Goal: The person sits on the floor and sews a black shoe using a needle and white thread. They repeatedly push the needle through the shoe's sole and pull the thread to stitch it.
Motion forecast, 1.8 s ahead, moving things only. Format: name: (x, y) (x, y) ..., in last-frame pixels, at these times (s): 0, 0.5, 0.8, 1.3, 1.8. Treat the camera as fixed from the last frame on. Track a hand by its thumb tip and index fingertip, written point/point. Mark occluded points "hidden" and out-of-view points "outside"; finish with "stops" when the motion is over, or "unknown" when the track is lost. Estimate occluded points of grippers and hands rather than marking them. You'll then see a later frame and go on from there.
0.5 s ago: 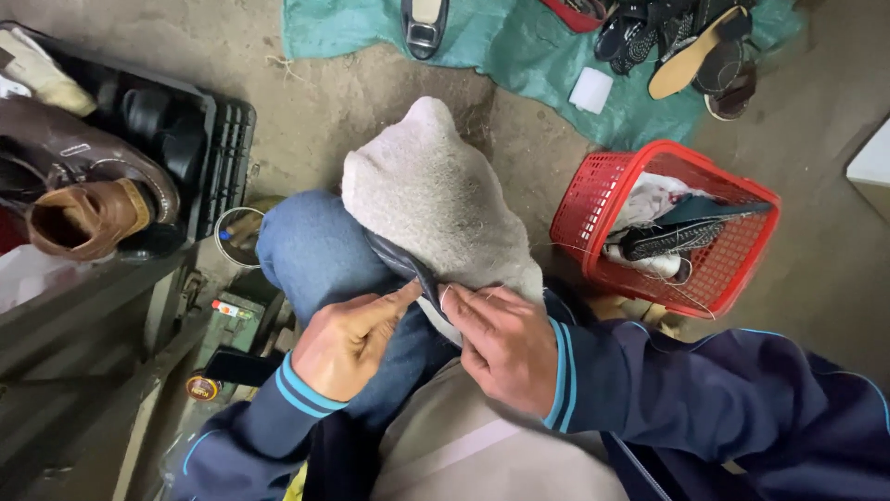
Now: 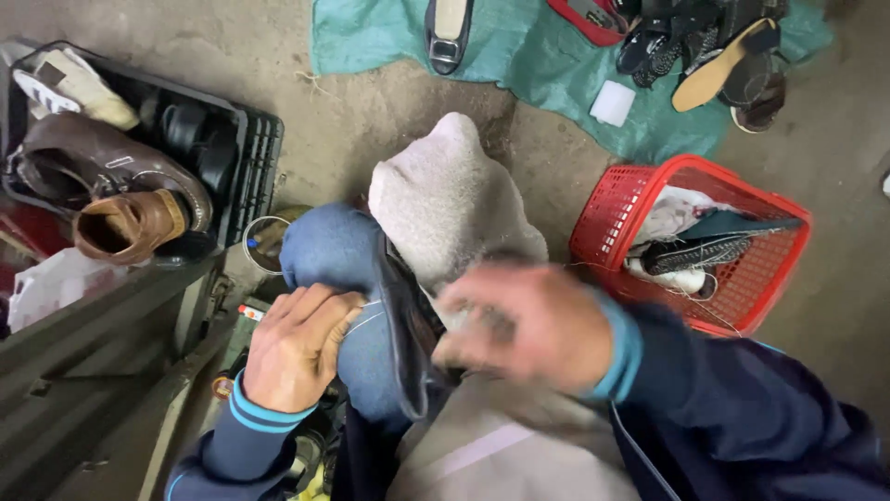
black leather flat shoe: (407, 331) (367, 321) (375, 326) (416, 334) (427, 340)
white thread: (367, 313) (391, 270) (335, 344) (377, 313) (380, 316)
stitching needle with handle: hidden hidden (457, 323) (424, 302) (416, 299)
left hand: (353, 315)/(363, 305) (332, 304)/(349, 302) (341, 308)/(356, 303) (360, 326)/(374, 308) (361, 327)/(377, 305)
right hand: (452, 339)/(445, 297) (431, 258)/(431, 257) (470, 320)/(462, 328) (426, 301)/(414, 295) (421, 302)/(406, 299)

